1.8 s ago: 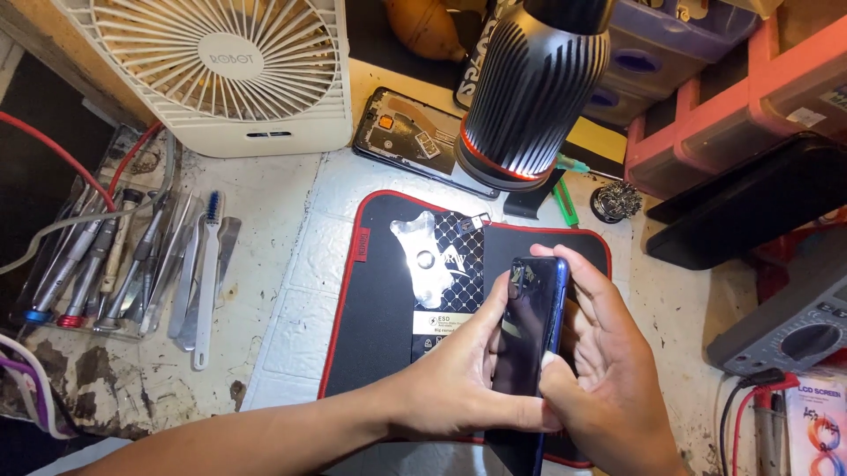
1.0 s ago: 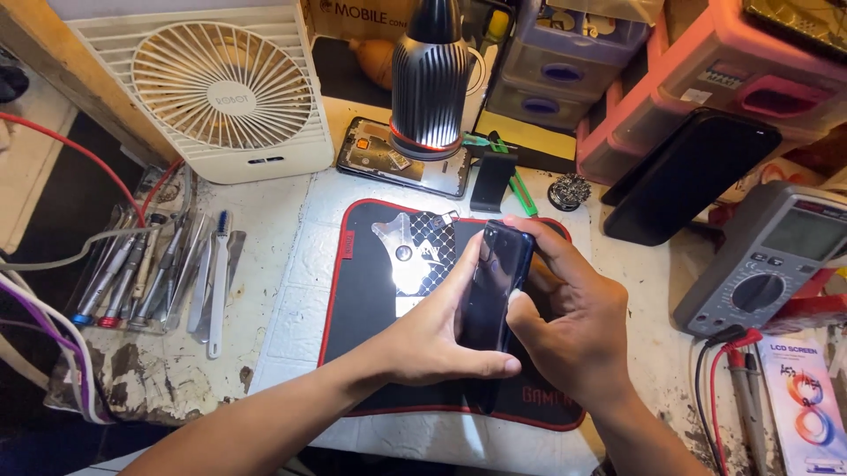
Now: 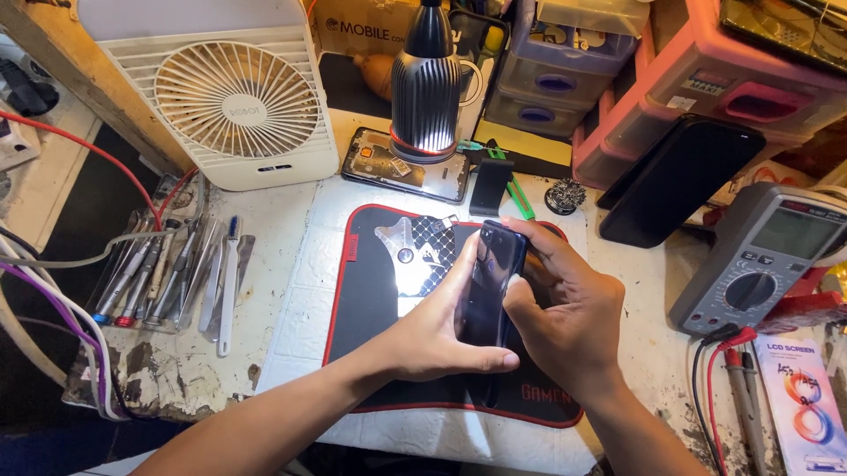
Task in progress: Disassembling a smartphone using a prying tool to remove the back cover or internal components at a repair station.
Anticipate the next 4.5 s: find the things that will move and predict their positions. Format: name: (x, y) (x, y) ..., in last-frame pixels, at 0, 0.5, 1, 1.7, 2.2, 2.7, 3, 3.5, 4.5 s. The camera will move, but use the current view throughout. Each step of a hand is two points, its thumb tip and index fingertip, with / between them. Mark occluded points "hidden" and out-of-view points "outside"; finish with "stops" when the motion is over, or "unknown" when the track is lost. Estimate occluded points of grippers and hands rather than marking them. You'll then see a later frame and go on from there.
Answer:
left hand: (515, 357)/(488, 225) (514, 359)/(483, 229) (514, 360)/(481, 231) (514, 358)/(477, 228) (512, 353)/(463, 220) (512, 341)/(464, 218) (520, 349)/(472, 219) (521, 350)/(486, 234) (520, 351)/(478, 222)
right hand: (523, 281)/(509, 225) (523, 280)/(509, 228) (526, 274)/(513, 228) (527, 255)/(514, 227) (515, 249)/(515, 215) (500, 287)/(506, 212) (512, 272)/(518, 218) (526, 253)/(521, 225) (511, 266)/(516, 223)

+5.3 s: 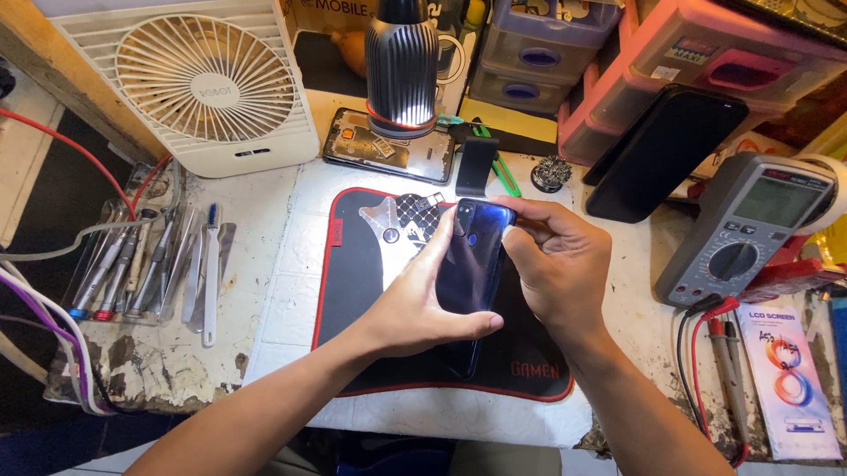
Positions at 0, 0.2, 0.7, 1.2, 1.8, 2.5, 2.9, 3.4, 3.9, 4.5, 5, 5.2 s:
dark blue smartphone: (471, 278) (472, 277) (472, 278) (468, 261) (466, 272) (471, 276) (479, 291) (483, 290) (479, 291) (481, 292) (488, 293) (488, 292)
left hand: (507, 329)/(459, 200) (507, 328)/(458, 199) (508, 328)/(458, 199) (493, 313)/(446, 187) (487, 307)/(459, 202) (485, 318)/(466, 210) (481, 334)/(465, 208) (480, 335)/(467, 218) (475, 336)/(468, 220) (478, 339)/(469, 223) stops
right hand: (507, 228)/(502, 198) (510, 226)/(503, 198) (509, 221)/(501, 200) (519, 215)/(511, 200) (518, 262)/(508, 231) (517, 262)/(511, 241) (524, 276)/(483, 211) (525, 284)/(481, 226) (523, 278)/(477, 228) (518, 268)/(477, 229) (513, 252)/(484, 231) (512, 250)/(486, 231)

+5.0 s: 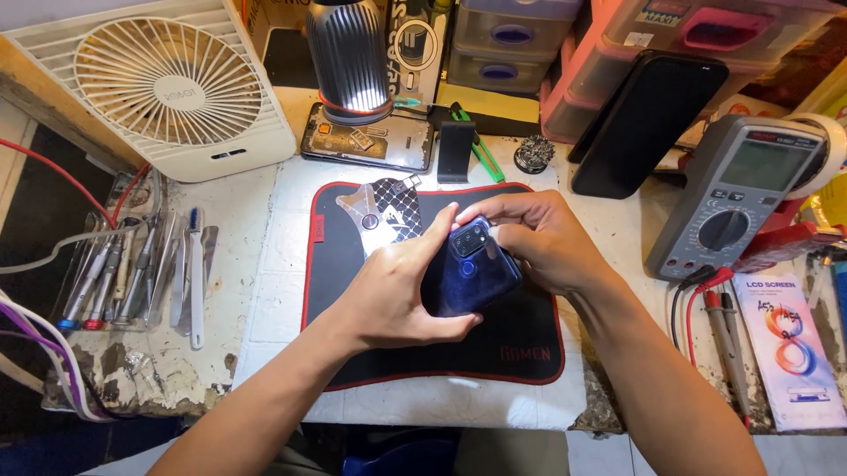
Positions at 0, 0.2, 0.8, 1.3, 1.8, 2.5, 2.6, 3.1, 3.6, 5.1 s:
dark blue smartphone: (468, 279) (469, 279) (464, 278) (452, 268) (447, 268) (418, 236) (405, 225) (427, 235) (417, 236) (407, 238)
left hand: (468, 325)/(450, 210) (467, 324)/(450, 210) (467, 321)/(449, 207) (467, 306)/(445, 194) (469, 298)/(461, 233) (415, 198)/(415, 190) (404, 194)/(404, 191) (427, 217)/(420, 193) (416, 212)/(404, 196) (407, 204)/(400, 205)
right hand: (492, 236)/(461, 217) (491, 234)/(464, 216) (488, 229)/(463, 212) (497, 269)/(463, 198) (498, 267)/(464, 222) (437, 244)/(426, 204) (419, 263)/(411, 225) (461, 220)/(442, 245) (446, 240)/(431, 240) (423, 293)/(408, 274)

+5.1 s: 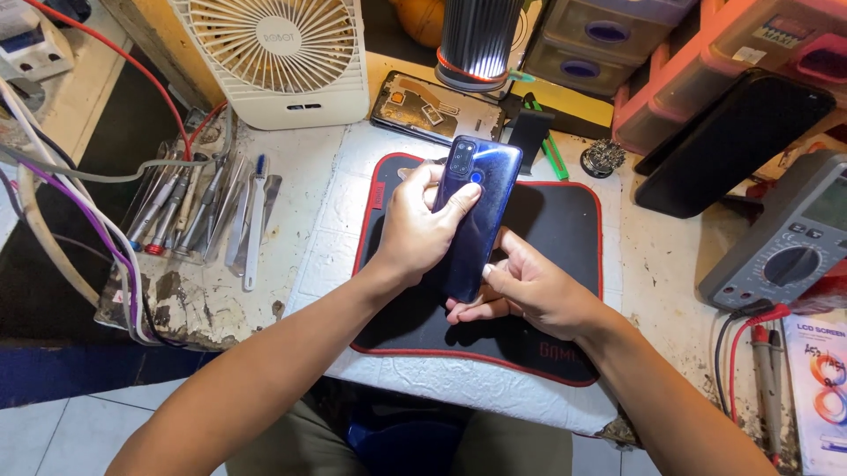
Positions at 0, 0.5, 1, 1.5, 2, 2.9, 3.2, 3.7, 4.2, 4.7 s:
dark blue smartphone: (470, 218) (470, 218) (476, 215) (478, 223) (483, 230) (500, 239) (502, 241) (503, 252) stops
left hand: (476, 184)/(466, 185) (473, 181)/(463, 182) (477, 194)/(472, 180) (480, 201)/(475, 189) (483, 201)/(488, 194) (478, 229)/(488, 199) (477, 232)/(487, 203) (476, 238)/(488, 211) stops
right hand: (479, 274)/(465, 254) (476, 279)/(462, 250) (481, 279)/(459, 258) (478, 288)/(456, 282) (482, 292)/(459, 292) (573, 258)/(554, 189) (585, 261)/(556, 199) (585, 274)/(555, 207) (572, 270)/(551, 226) (580, 260)/(558, 224)

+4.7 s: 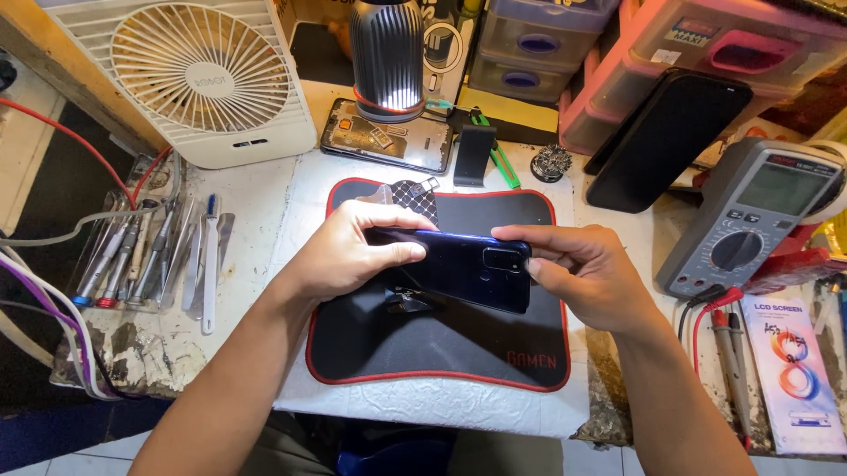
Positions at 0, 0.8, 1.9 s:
dark blue smartphone: (454, 267) (438, 260) (432, 299)
left hand: (427, 258)/(439, 232) (425, 234)/(417, 232) (454, 267)/(437, 242)
right hand: (536, 267)/(511, 234) (517, 254)/(492, 224) (457, 342)/(442, 247)

